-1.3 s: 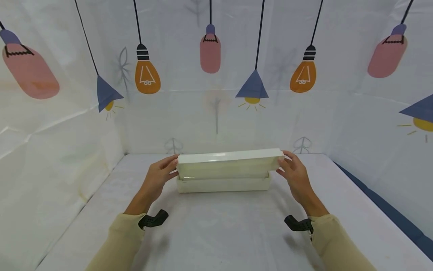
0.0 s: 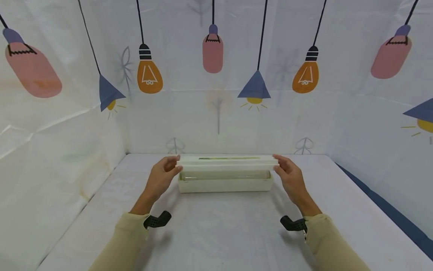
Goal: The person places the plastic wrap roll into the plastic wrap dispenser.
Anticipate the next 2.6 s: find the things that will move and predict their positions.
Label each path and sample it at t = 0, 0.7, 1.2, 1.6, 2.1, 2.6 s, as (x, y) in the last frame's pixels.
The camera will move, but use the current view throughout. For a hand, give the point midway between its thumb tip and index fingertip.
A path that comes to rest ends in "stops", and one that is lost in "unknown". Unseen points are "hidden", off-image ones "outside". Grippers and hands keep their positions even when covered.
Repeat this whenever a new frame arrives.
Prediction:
left hand: (180, 163) (182, 173) (181, 175) stops
right hand: (276, 161) (271, 171) (269, 172) stops

